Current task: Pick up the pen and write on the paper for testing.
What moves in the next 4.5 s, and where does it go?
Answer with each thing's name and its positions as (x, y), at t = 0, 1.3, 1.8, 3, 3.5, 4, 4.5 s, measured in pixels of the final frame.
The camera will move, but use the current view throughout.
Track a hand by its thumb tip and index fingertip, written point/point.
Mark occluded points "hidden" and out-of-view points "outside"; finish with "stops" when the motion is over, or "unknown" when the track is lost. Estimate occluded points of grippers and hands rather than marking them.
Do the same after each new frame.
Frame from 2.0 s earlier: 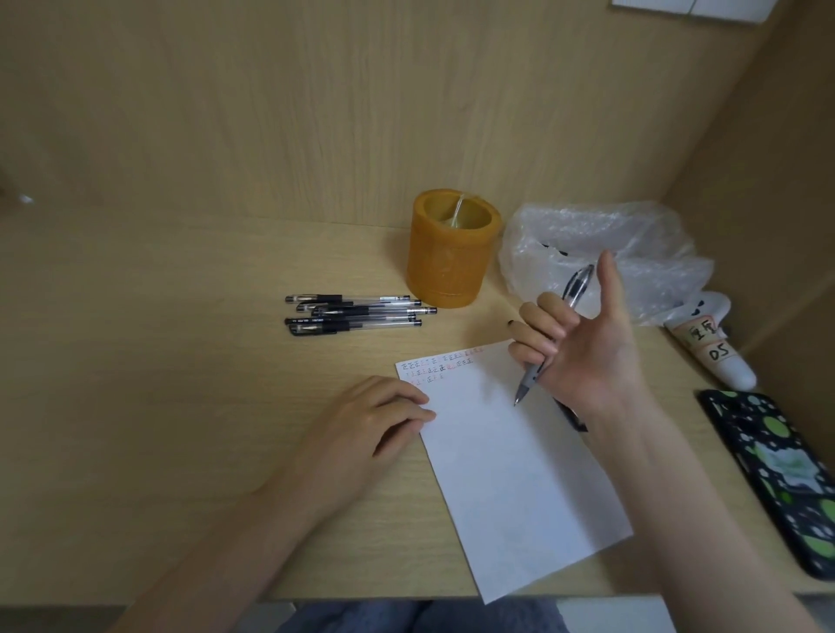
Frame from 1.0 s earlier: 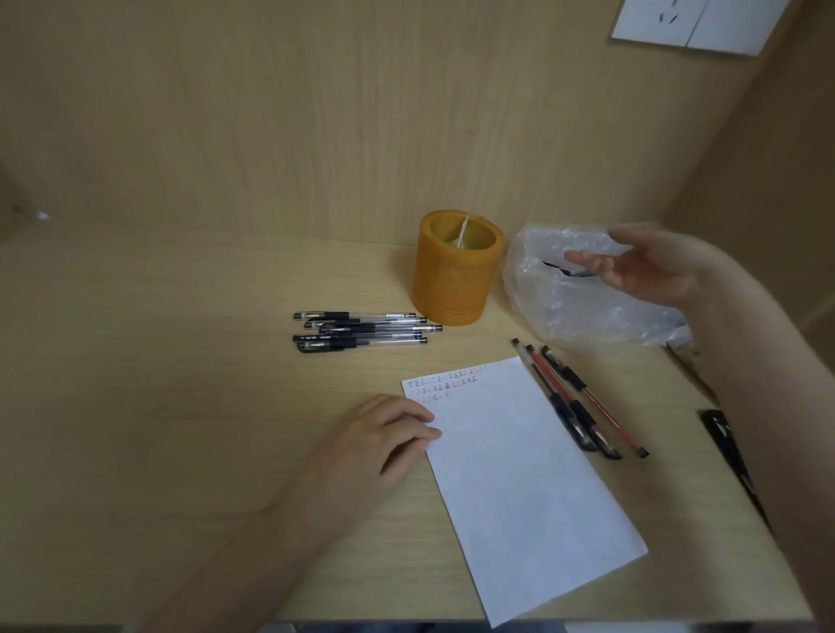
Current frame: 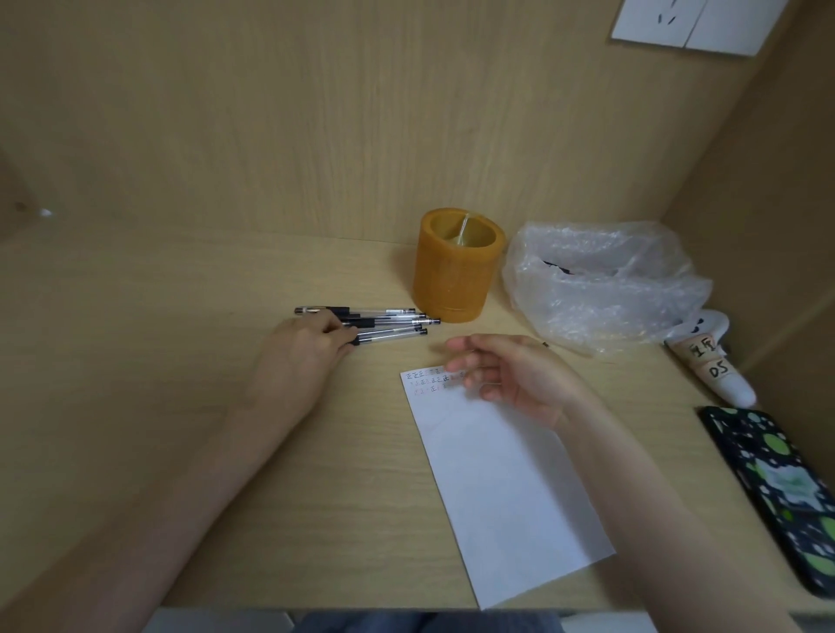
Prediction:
black-grip clear gel pen: (367, 338) (517, 312) (507, 339) (509, 343) (511, 343) (532, 323) (496, 364)
left hand: (341, 354)/(344, 341) (448, 355)/(439, 346) (446, 424)/(444, 400) (442, 423)/(440, 400) (441, 424)/(442, 402) (434, 402)/(431, 362) (434, 404)/(454, 349)
right hand: (468, 337)/(443, 347) (497, 298)/(503, 310) (457, 334)/(479, 361) (471, 347)/(482, 364) (473, 349)/(490, 366) (495, 298)/(486, 319) (456, 343)/(484, 370)

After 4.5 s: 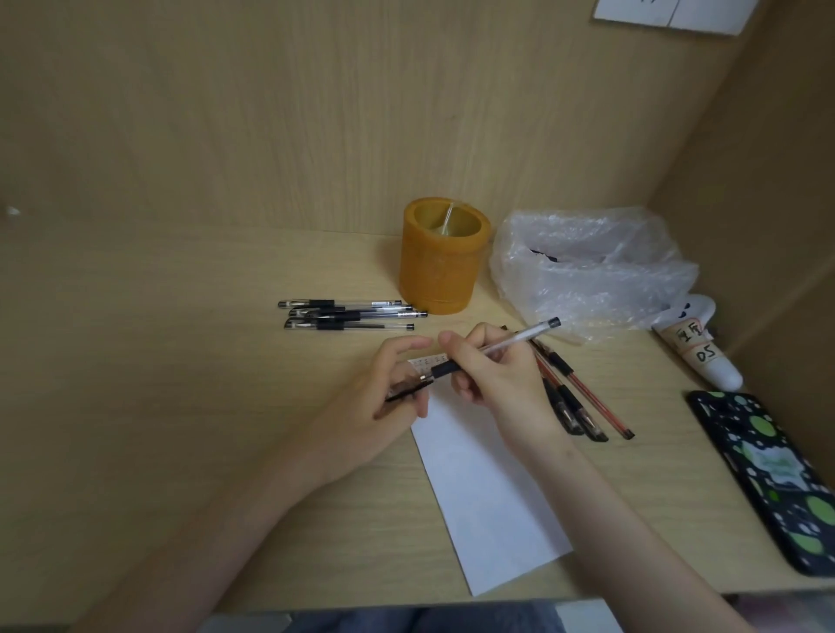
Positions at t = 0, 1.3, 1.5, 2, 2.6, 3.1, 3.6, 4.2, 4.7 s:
black-grip clear gel pen: (480, 355) (529, 363) (522, 361) hidden hidden hidden hidden hidden hidden
black-grip clear gel pen: (350, 326) (350, 326) (367, 322) (376, 322) (467, 351) (510, 322) (508, 324) (501, 330) (500, 330)
left hand: (421, 397)/(439, 341) (354, 333)/(368, 321) (348, 333)/(357, 320) (375, 323)/(370, 318) (447, 360)/(444, 375) (387, 369)/(422, 363) (407, 419)/(454, 417) stops
right hand: (442, 335)/(470, 362) (520, 371)/(540, 373) (519, 374)/(544, 354) (453, 353)/(458, 366) (467, 321)/(440, 335) (492, 308)/(486, 316) (442, 316)/(465, 351) (456, 331)/(458, 363) (458, 333)/(458, 362)

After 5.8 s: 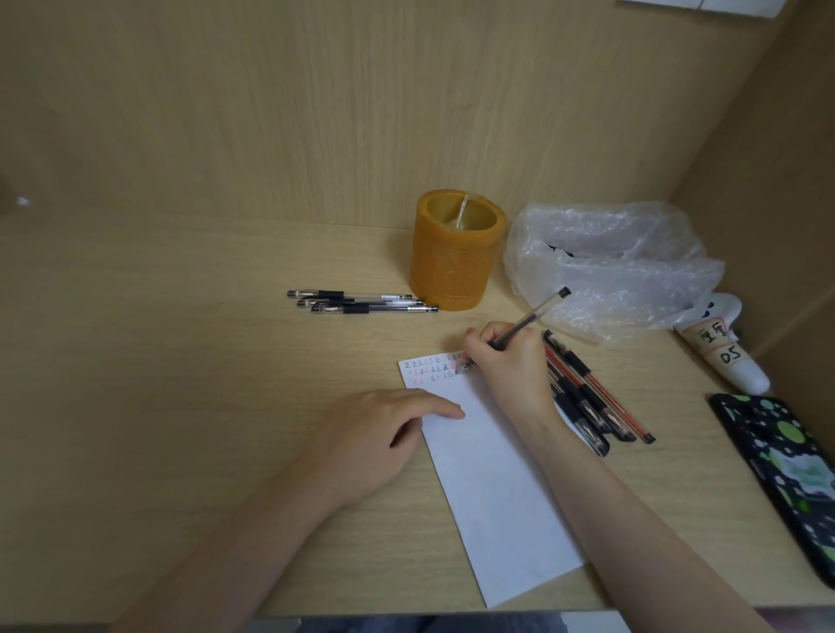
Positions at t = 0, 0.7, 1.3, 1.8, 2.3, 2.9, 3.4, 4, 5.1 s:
black-grip clear gel pen: (515, 328) (539, 324) (500, 352) (459, 348) (476, 358) (525, 328) (532, 361) hidden hidden
black-grip clear gel pen: (373, 309) (373, 309) (373, 309) (373, 309) (373, 309) (373, 309) (373, 309) (447, 311) (525, 325)
left hand: (417, 416)/(466, 411) (418, 418)/(470, 415) (430, 396)/(430, 342) (433, 396)/(444, 352) (419, 376)/(434, 396) (441, 360)/(457, 353) (336, 316)/(346, 297) (399, 322)/(412, 322) (473, 434)/(471, 402)
right hand: (469, 335)/(466, 363) (497, 291)/(481, 331) (451, 338)/(482, 365) (427, 352)/(432, 376) (448, 353)/(440, 372) (509, 315)/(498, 336) (529, 366)/(560, 358) (457, 335)/(457, 322) (473, 324)/(491, 351)

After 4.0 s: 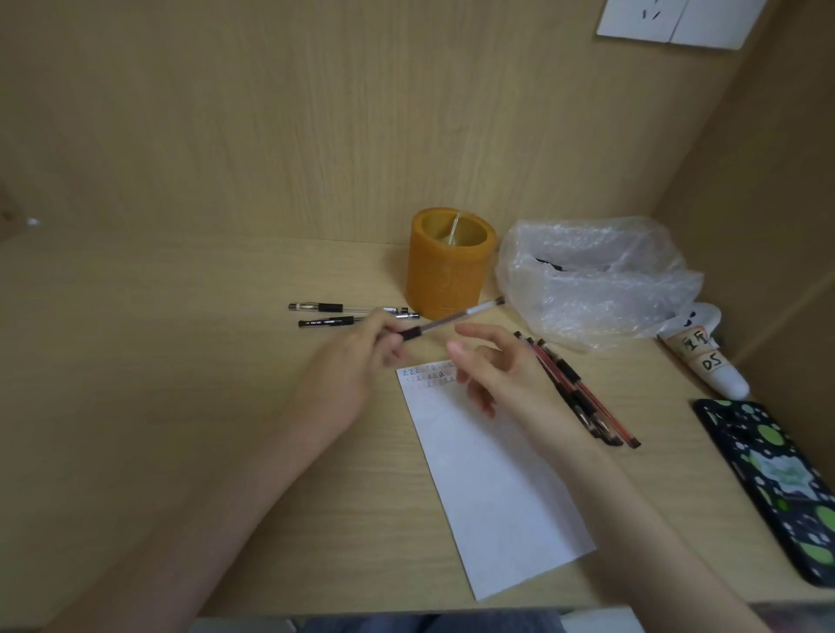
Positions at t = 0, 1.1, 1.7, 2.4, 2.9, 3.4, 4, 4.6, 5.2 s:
black-grip clear gel pen: (441, 322) (515, 335) (511, 338) (513, 337) (511, 338) (511, 337) (527, 326) (500, 367) (479, 365)
left hand: (396, 333)/(408, 333) (467, 440)/(464, 409) (465, 437)/(460, 408) (464, 436)/(462, 406) (464, 436)/(462, 407) (464, 436)/(462, 406) (465, 440)/(465, 401) (425, 408)/(439, 357) (439, 392)/(434, 412)
right hand: (449, 345)/(450, 333) (466, 335)/(483, 360) (469, 340)/(482, 361) (471, 345)/(483, 363) (469, 343)/(480, 363) (470, 346)/(484, 363) (475, 300)/(476, 322) (458, 348)/(484, 377) (464, 356)/(445, 369)

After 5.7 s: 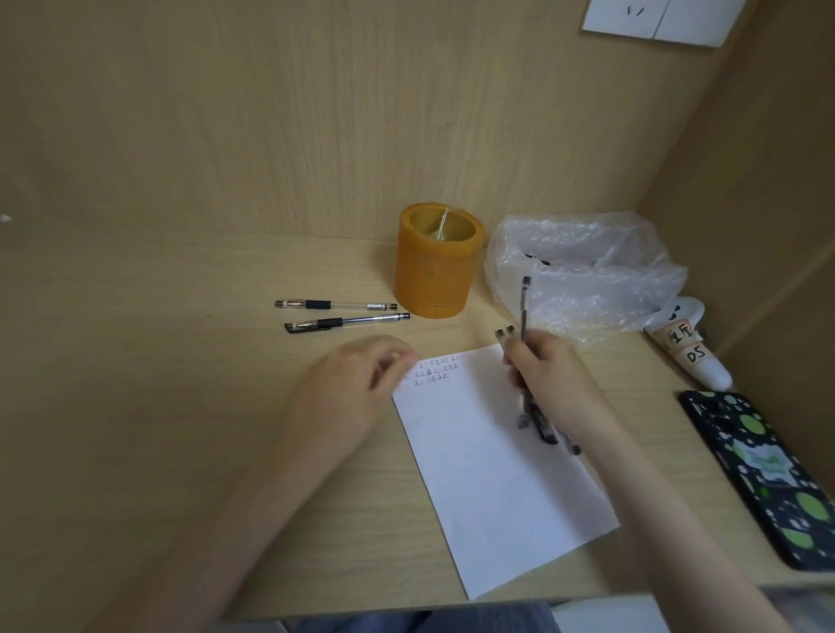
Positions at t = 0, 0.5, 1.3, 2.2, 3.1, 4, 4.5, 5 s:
black-grip clear gel pen: (524, 350) (530, 367) hidden hidden hidden hidden hidden hidden
black-grip clear gel pen: (347, 321) (352, 323) (462, 358) (509, 329) (504, 335) stops
left hand: (421, 352)/(420, 359) (323, 339)/(323, 313) (433, 368)/(449, 373) (448, 432)/(446, 397) (451, 440)/(449, 399) stops
right hand: (508, 329)/(512, 363) (523, 357)/(544, 352) (424, 351)/(434, 362) (491, 314)/(461, 315) (463, 336)/(471, 357) (460, 342)/(472, 360) stops

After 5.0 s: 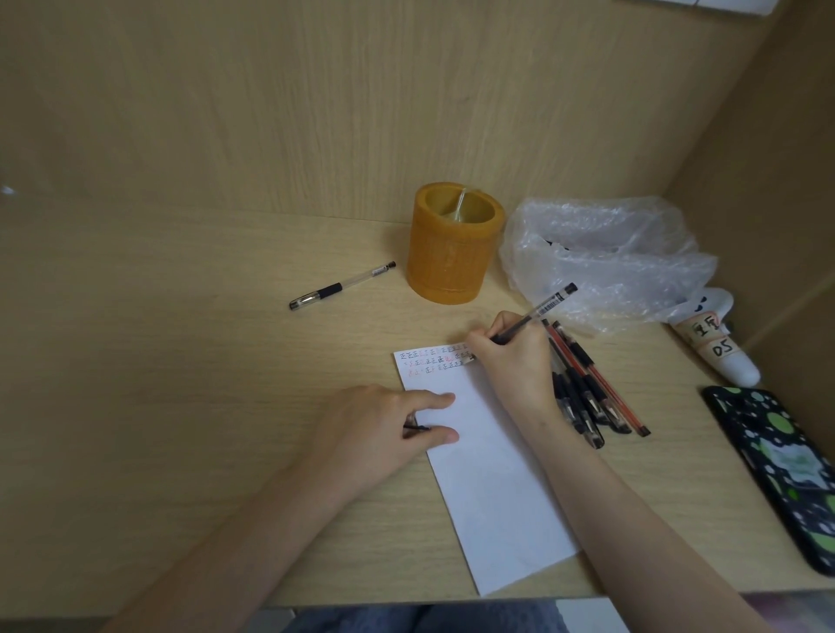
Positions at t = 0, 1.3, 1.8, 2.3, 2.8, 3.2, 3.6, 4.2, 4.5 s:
black-grip clear gel pen: (521, 322) (534, 344) (496, 339) (494, 363) (565, 356) hidden hidden hidden hidden
black-grip clear gel pen: (342, 286) (342, 286) (342, 286) (342, 286) (342, 286) (337, 289) (365, 291) (503, 351) (503, 352)
left hand: (466, 429)/(464, 386) (446, 397)/(452, 324) (440, 379)/(442, 406) (454, 390)/(444, 434) (339, 317)/(344, 289) (327, 309)/(322, 288) (325, 301)/(339, 293) (461, 358)/(461, 394) (472, 362)/(456, 399)
right hand: (473, 332)/(486, 350) (482, 321)/(518, 361) (470, 345)/(450, 358) (469, 362)/(469, 390) (564, 338)/(578, 352) (561, 336)/(571, 345) (476, 341)/(471, 350) (456, 342)/(458, 363) (457, 340)/(464, 365)

